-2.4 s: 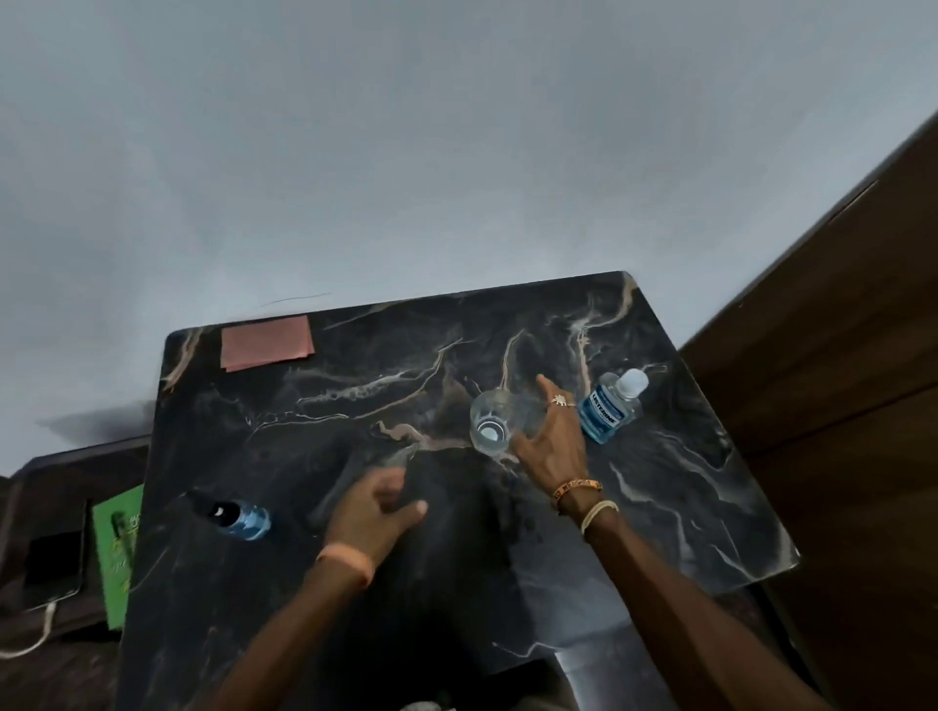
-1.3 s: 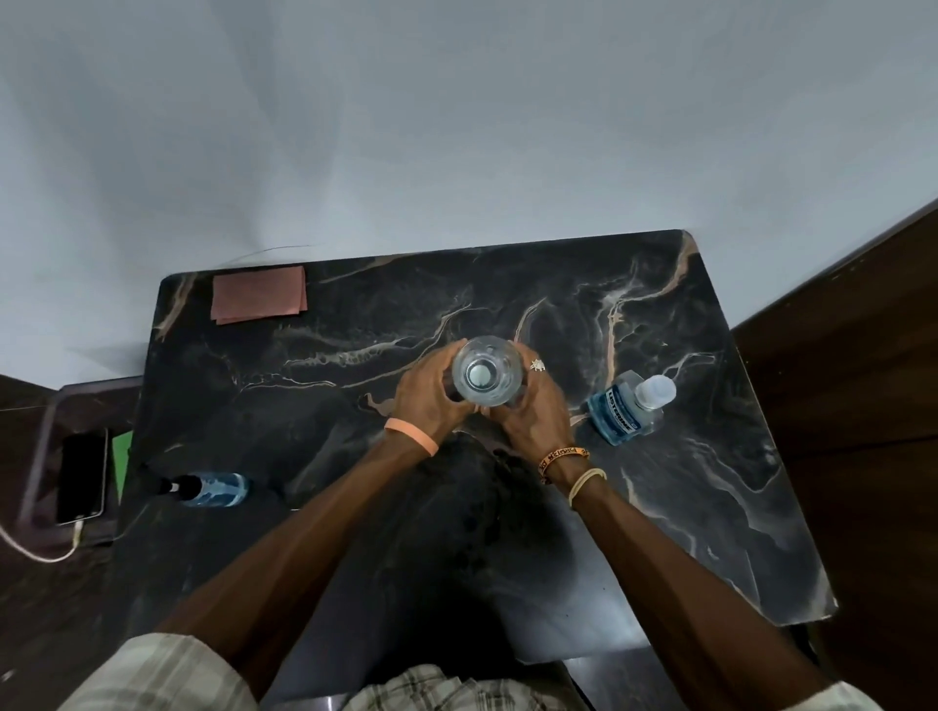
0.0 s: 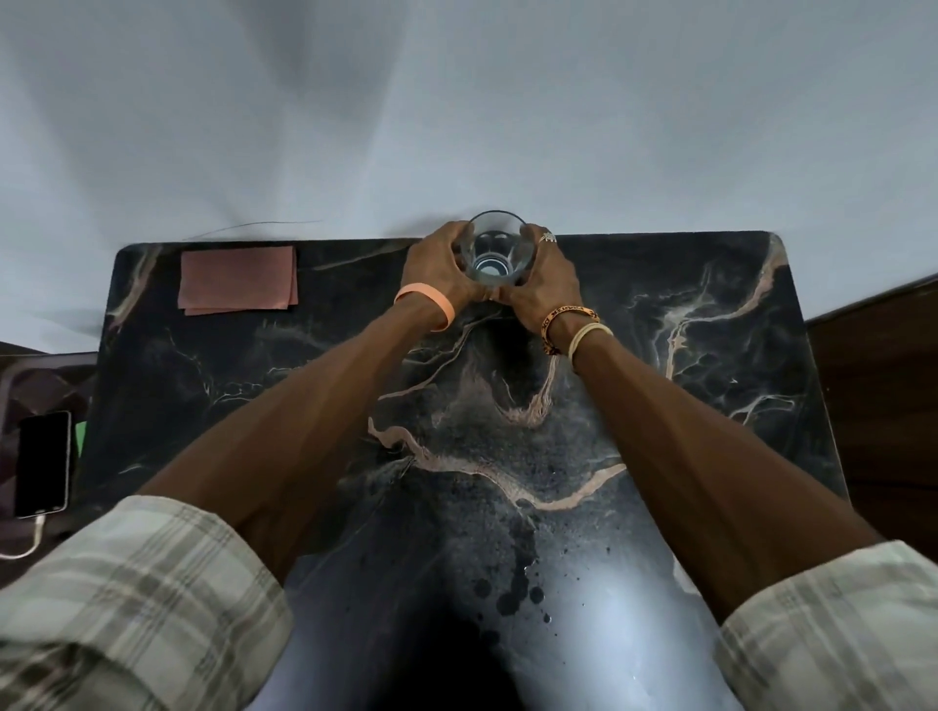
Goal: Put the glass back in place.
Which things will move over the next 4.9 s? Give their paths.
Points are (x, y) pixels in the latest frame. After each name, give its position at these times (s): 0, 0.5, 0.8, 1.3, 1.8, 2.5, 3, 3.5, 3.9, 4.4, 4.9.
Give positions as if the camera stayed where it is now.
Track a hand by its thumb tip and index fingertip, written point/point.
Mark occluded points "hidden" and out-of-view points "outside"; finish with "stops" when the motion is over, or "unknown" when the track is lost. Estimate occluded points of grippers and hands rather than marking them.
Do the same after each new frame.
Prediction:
blue mouthwash bottle: (706, 473) (706, 473) (706, 473) (716, 471) (697, 458) (691, 466) (702, 466) (692, 465) (697, 448) (710, 317) (706, 239)
left hand: (508, 292)/(468, 235) (451, 326)/(436, 273) (565, 457)/(550, 399) (764, 557)/(738, 455) (733, 512)/(727, 458) (722, 495)/(731, 460) (719, 505)/(730, 457) (651, 519)/(680, 465) (668, 501)/(690, 452) (679, 371)/(700, 326) (684, 285)/(700, 248)
right hand: (475, 287)/(515, 237) (515, 306)/(551, 246) (587, 425)/(611, 374) (754, 507)/(762, 456) (744, 494)/(749, 457) (724, 478)/(749, 461) (732, 484)/(742, 469) (688, 516)/(715, 465) (686, 487)/(714, 442) (691, 349)/(717, 317) (692, 260)/(706, 240)

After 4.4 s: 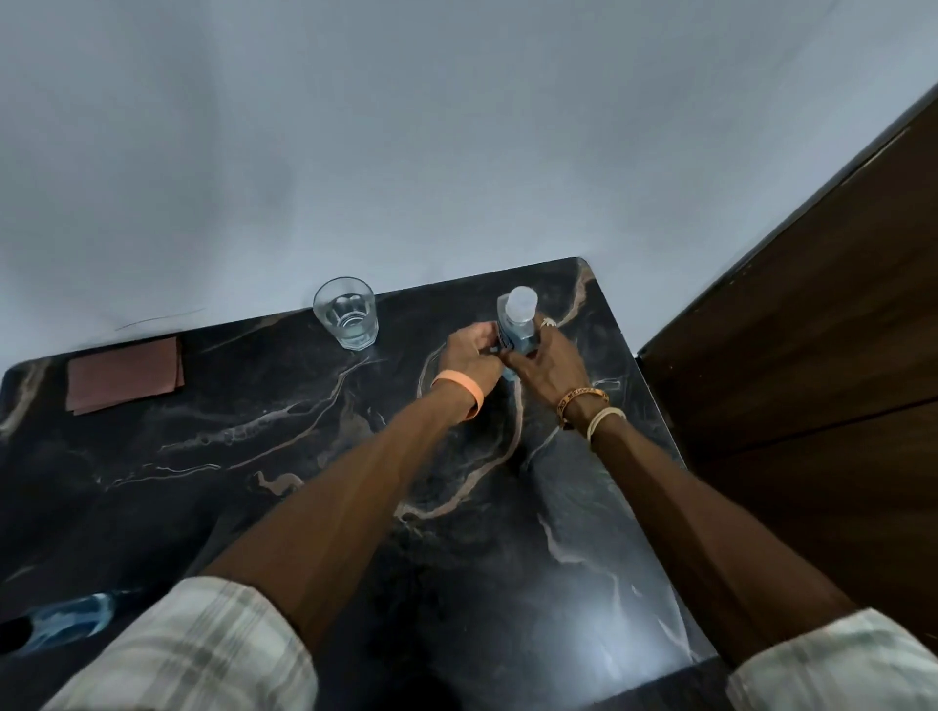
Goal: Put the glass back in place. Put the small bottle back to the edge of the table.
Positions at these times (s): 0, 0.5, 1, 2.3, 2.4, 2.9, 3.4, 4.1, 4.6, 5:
blue mouthwash bottle: (517, 325) (509, 270) stops
small blue spray bottle with black nozzle: (53, 625) (53, 625) (53, 625) (53, 625) (53, 625) (51, 617) (53, 627) (51, 634) (79, 626) (114, 538)
left hand: (497, 371)/(507, 334) (497, 306)/(505, 277) (488, 305)/(496, 269) (235, 577)/(231, 542) (191, 629)/(186, 590) (25, 684)/outside (60, 649)/(37, 620) (42, 647)/(36, 626) (76, 644)/(78, 626) (111, 557)/(104, 555)
right hand: (502, 352)/(520, 324) (499, 287)/(509, 271) (495, 281)/(509, 263) (213, 520)/(244, 470) (156, 569)/(185, 519) outside/(16, 631) outside/(8, 612) outside/(20, 604) (47, 657)/(63, 611) (87, 560)/(108, 519)

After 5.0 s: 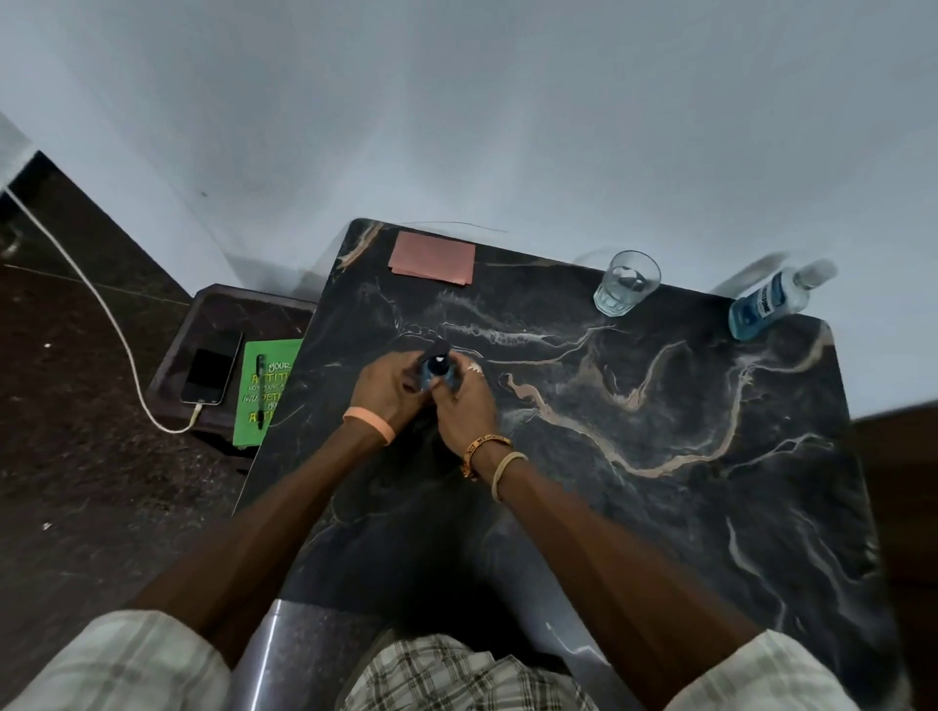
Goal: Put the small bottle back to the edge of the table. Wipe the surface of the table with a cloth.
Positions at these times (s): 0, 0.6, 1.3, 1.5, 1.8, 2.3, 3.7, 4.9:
small blue spray bottle with black nozzle: (437, 369) (547, 267) (547, 246) stops
pink cloth: (432, 258) (432, 258) (432, 258) (432, 258) (432, 258) (432, 258) (442, 252) (633, 437)
left hand: (439, 381)/(434, 378) (545, 292)/(540, 271) (547, 263)/(537, 247) (551, 263)/(537, 247) (550, 261)/(537, 245) (520, 289)/(507, 257) (421, 254)/(415, 257) (652, 424)/(648, 415)
right hand: (437, 374)/(445, 354) (555, 282)/(549, 265) (558, 257)/(547, 244) (558, 259)/(548, 244) (559, 262)/(550, 241) (556, 267)/(567, 257) (439, 297)/(450, 272) (638, 492)/(672, 422)

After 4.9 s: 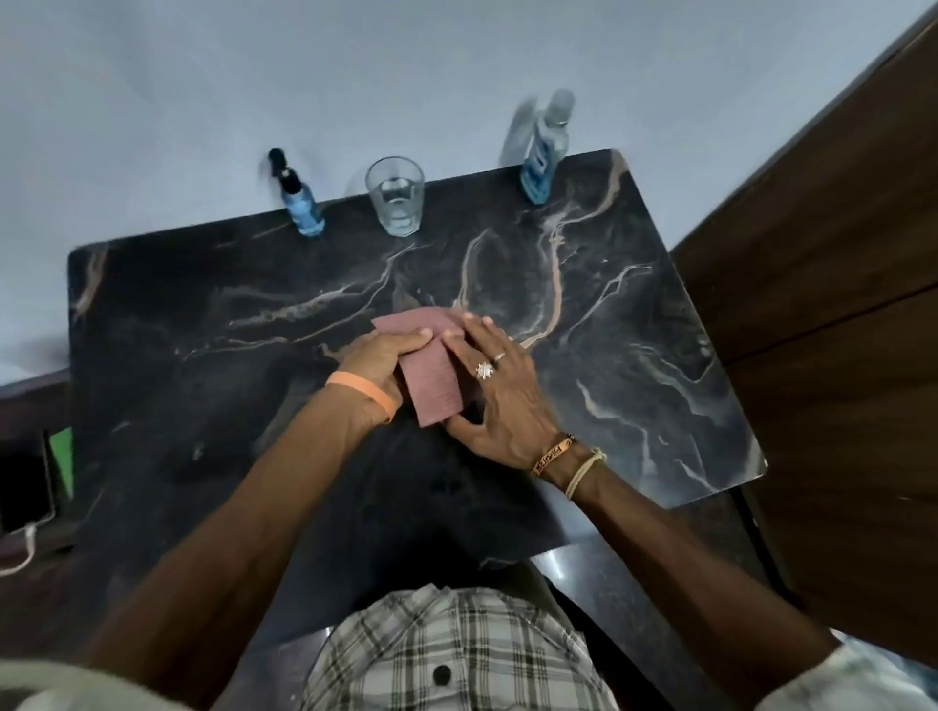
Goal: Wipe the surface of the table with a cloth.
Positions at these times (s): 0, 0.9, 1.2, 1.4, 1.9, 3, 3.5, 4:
pink cloth: (429, 361) (584, 331) (581, 341) (586, 342) (582, 322) (464, 413) (528, 336) (367, 342)
left hand: (436, 341)/(438, 332) (575, 326)/(564, 309) (586, 331)/(580, 317) (599, 366)/(563, 308) (493, 355)/(487, 337) (370, 519)/(359, 506) (315, 559)/(303, 546) (192, 644)/(173, 633)
right hand: (447, 414)/(452, 330) (596, 387)/(589, 348) (589, 369)/(606, 323) (608, 355)/(601, 339) (581, 336)/(577, 299) (447, 459)/(442, 410) (489, 367)/(523, 336) (333, 375)/(382, 333)

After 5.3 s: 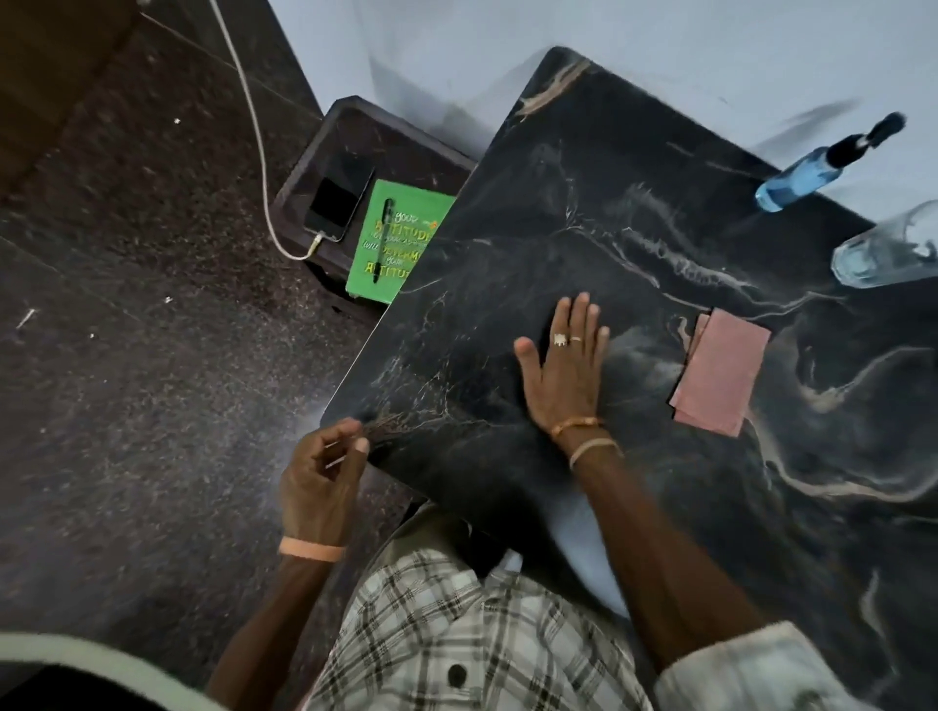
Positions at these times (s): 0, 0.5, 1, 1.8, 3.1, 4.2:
pink cloth: (721, 371) (728, 362) (779, 329) (497, 343) (692, 423) (725, 407)
left hand: (359, 443)/(353, 427) (390, 427)/(390, 409) (409, 414)/(408, 393) (387, 409)/(385, 392) (368, 412)/(332, 417) (398, 480)/(417, 467)
right hand: (520, 335)/(567, 306) (715, 361)/(743, 361) (733, 343)/(721, 339) (472, 382)/(454, 329) (649, 426)/(689, 377) (681, 390)/(731, 366)

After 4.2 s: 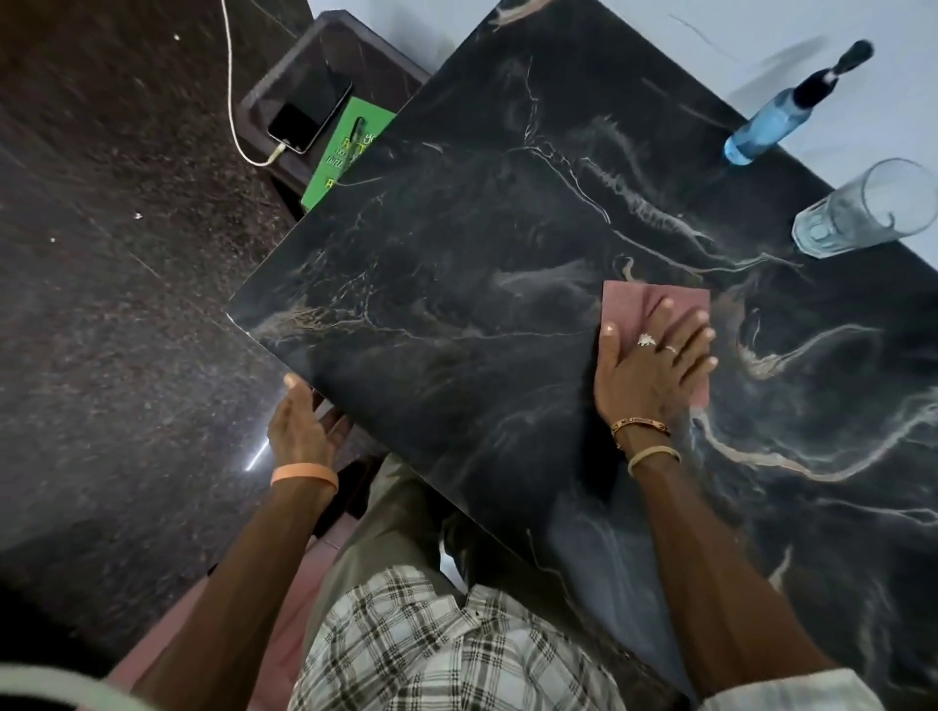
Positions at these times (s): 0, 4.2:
pink cloth: (655, 344) (673, 504)
left hand: (297, 370)/(327, 369) (431, 438)/(442, 509)
right hand: (617, 330)/(673, 314) (632, 510)/(671, 450)

